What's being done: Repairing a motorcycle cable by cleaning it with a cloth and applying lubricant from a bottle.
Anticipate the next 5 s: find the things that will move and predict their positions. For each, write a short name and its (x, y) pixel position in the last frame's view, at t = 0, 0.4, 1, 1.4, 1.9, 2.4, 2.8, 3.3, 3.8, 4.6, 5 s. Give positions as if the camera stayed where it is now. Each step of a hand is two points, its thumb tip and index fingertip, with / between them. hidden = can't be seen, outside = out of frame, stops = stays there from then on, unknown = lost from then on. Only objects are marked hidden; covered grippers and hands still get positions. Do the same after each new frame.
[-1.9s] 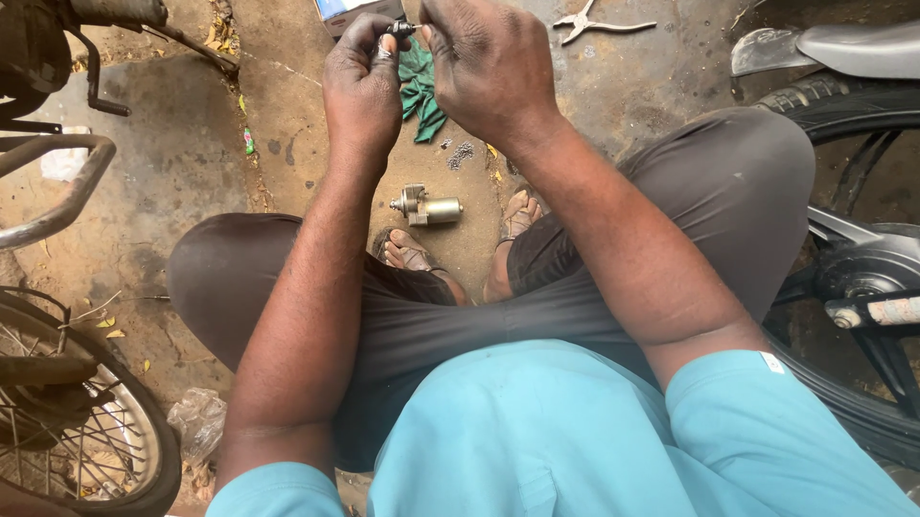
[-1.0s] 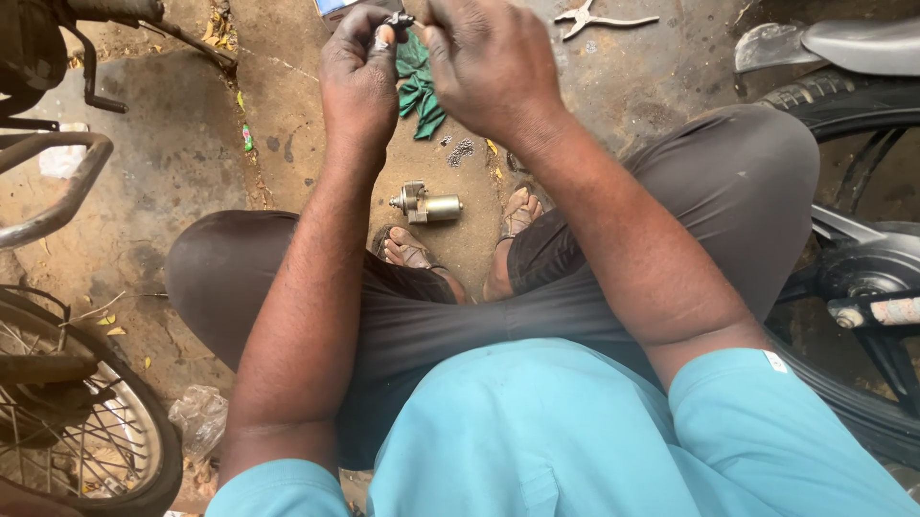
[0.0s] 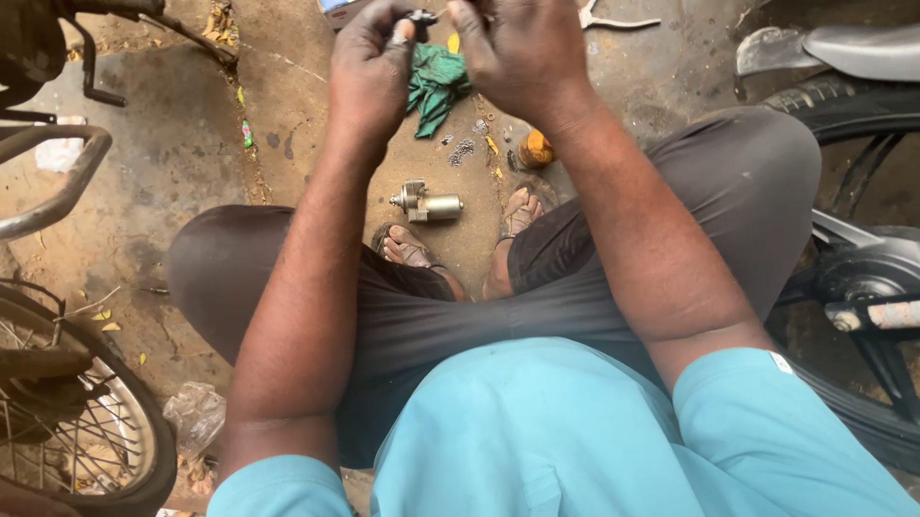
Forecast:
black motorcycle cable with metal end: (421, 17) (429, 27) (435, 28) (415, 31) (414, 29) (447, 63) (473, 48) (479, 44) (478, 45) (455, 52) (445, 55)
orange lubricant bottle with red nozzle: (535, 149) (535, 149) (535, 149) (535, 149) (535, 149) (535, 149) (535, 149) (535, 149) (535, 149) (535, 149) (524, 105)
left hand: (409, 23)/(423, 21) (421, 31)/(434, 35) (423, 31)/(429, 31) (402, 64)/(393, 14) (400, 24)/(405, 11) (437, 54)/(461, 95) (452, 32)/(483, 79) (477, 46)/(487, 57) (469, 41)/(469, 58) (445, 40)/(436, 63) (449, 15)/(463, 41)
right hand: (456, 0)/(466, 14) (456, 11)/(469, 9) (462, 37)/(473, 39) (447, 47)/(454, 26) (434, 28)/(443, 34) (459, 47)/(468, 38) (477, 23)/(477, 28) (489, 23)/(493, 34) (480, 17)/(486, 21) (492, 66)/(500, 68) (543, 166)/(549, 153)

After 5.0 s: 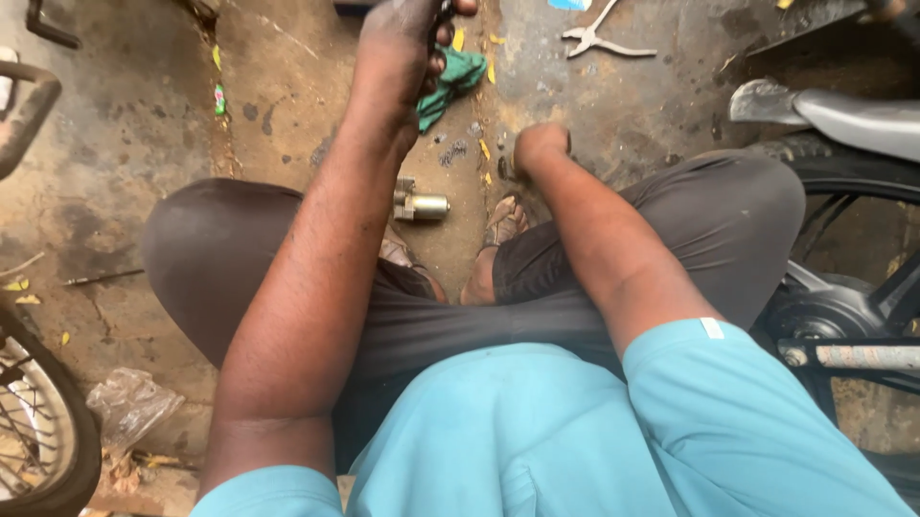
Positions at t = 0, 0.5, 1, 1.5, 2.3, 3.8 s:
black motorcycle cable with metal end: (436, 29) (417, 48) stops
orange lubricant bottle with red nozzle: (509, 101) (493, 10) outside outside outside outside
left hand: outside/(455, 16) outside/(438, 33) stops
right hand: (525, 159)/(532, 146) outside/(478, 15) outside outside outside outside

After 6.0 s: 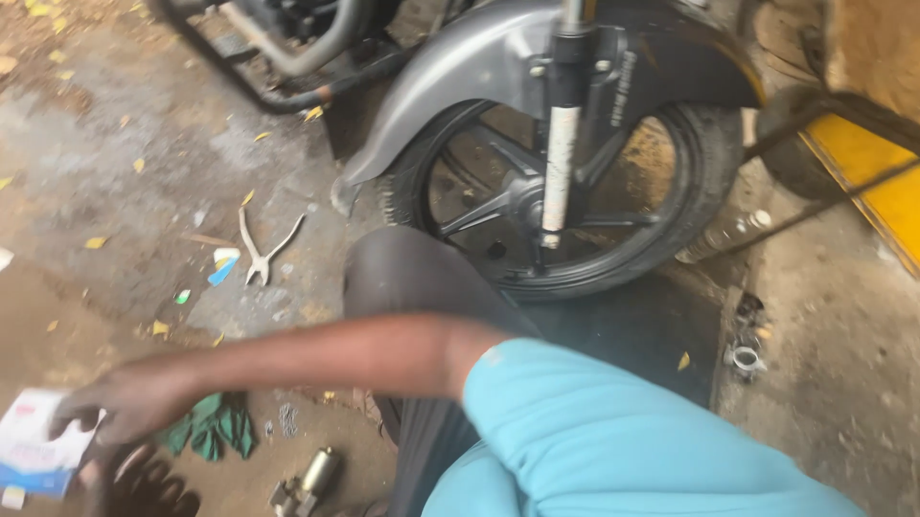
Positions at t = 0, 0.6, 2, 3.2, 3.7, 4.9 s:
black motorcycle cable with metal end: hidden (128, 444) (93, 441) (84, 439) (90, 435) (122, 423)
right hand: (112, 443)/(73, 429) (120, 441)/(109, 430) (130, 437)/(137, 426) (122, 411)/(134, 399) (82, 435)/(82, 422) (130, 426)/(120, 405)

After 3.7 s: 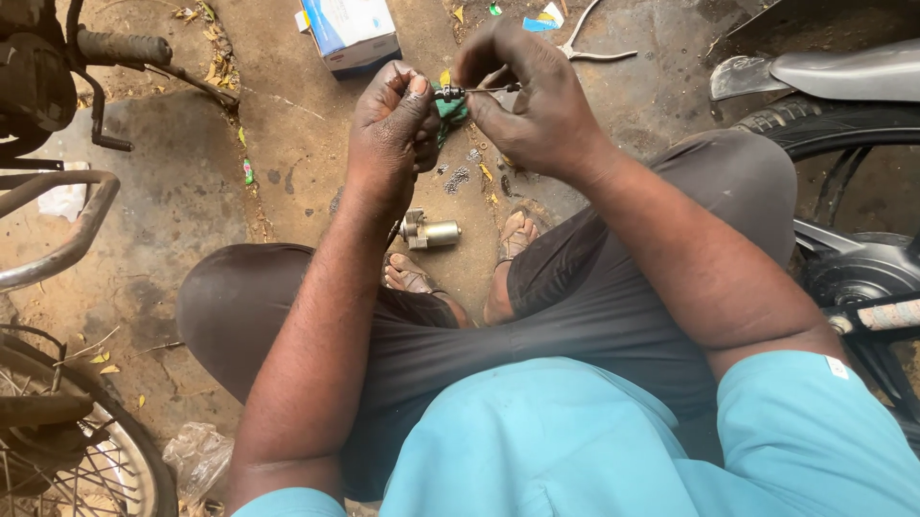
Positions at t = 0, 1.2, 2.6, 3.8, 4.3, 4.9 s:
black motorcycle cable with metal end: (450, 93) (454, 107) (423, 107) (413, 113) (409, 118) (412, 121)
left hand: (424, 80)/(423, 95) (427, 85)/(426, 96) (421, 109)/(420, 115) (403, 110)/(400, 121) stops
right hand: (465, 86)/(466, 76) (455, 114)/(462, 91) (434, 108)/(443, 110) (423, 127)/(435, 119) (422, 124)/(433, 125) (419, 128)/(433, 126)

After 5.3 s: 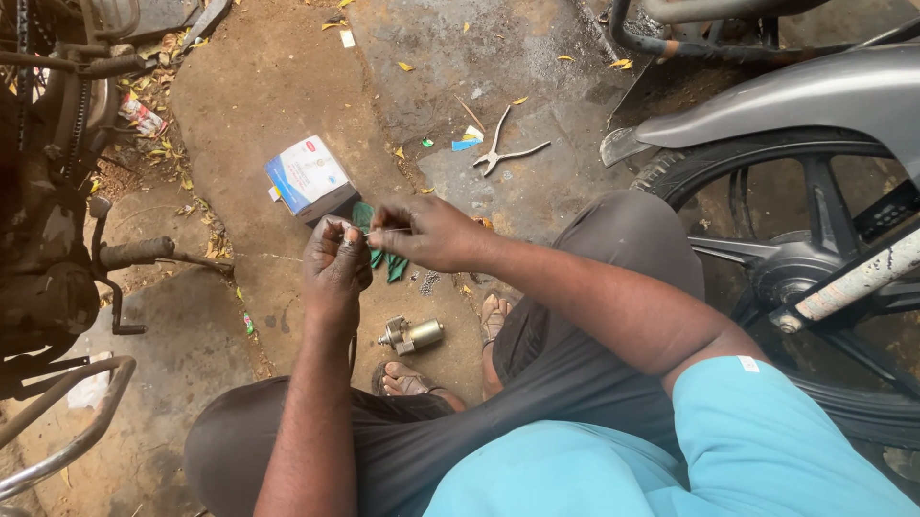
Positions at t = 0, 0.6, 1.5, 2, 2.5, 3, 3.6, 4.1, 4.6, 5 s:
black motorcycle cable with metal end: (364, 237) (369, 241) (373, 235) (392, 234) (390, 233) (397, 232) (390, 231) (363, 215) (354, 219) (362, 219)
left hand: (355, 228)/(354, 236) (354, 232)/(354, 239) (361, 229)/(363, 235) (381, 228)/(383, 231) (381, 227)/(384, 230) (384, 225)/(386, 229) (379, 225)/(382, 228) (343, 210)/(343, 218) (333, 208)/(334, 215) (341, 214)/(344, 220)
right hand: (376, 237)/(389, 242) (366, 243)/(379, 228) (377, 241)/(383, 247) (400, 229)/(403, 232) (392, 241)/(398, 228) (409, 230)/(414, 243) (397, 236)/(404, 223) (408, 217)/(407, 200) (406, 222)/(382, 205) (396, 226)/(380, 204)

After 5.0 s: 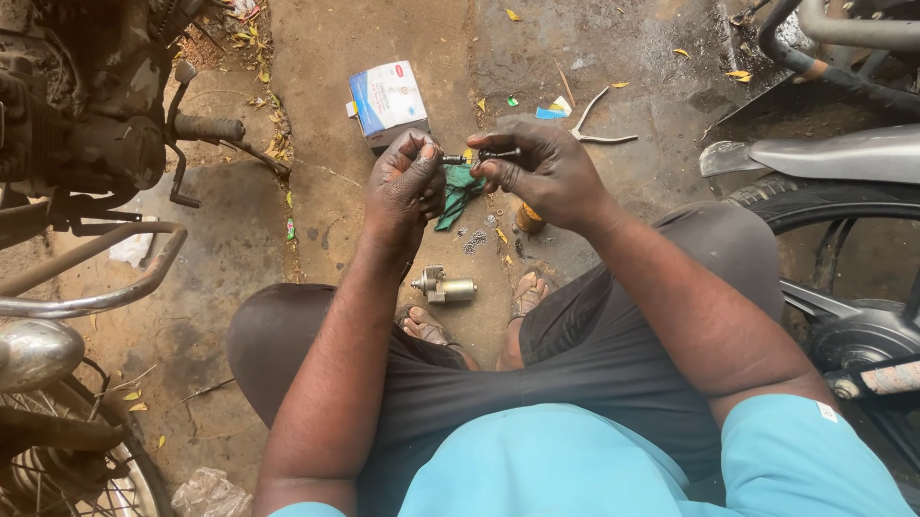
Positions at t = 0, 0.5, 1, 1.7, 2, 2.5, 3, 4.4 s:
black motorcycle cable with metal end: (453, 158) (446, 150) (431, 141) (458, 154) (459, 154) (461, 155) (465, 153) (362, 260)
green cloth: (459, 191) (459, 191) (459, 191) (459, 191) (459, 191) (459, 191) (459, 191) (438, 206)
left hand: (432, 147)/(433, 154) (424, 137)/(424, 146) (406, 128)/(406, 144) (440, 141)/(437, 146) (443, 140)/(442, 147) (453, 145)/(443, 155) (455, 146)/(446, 156) (400, 148)/(406, 144)
right hand: (487, 173)/(475, 146) (492, 165)/(486, 143) (506, 136)/(504, 120) (481, 163)/(482, 157) (473, 168)/(478, 150) (472, 163)/(473, 168) (477, 156)/(487, 162) (480, 175)/(485, 176)

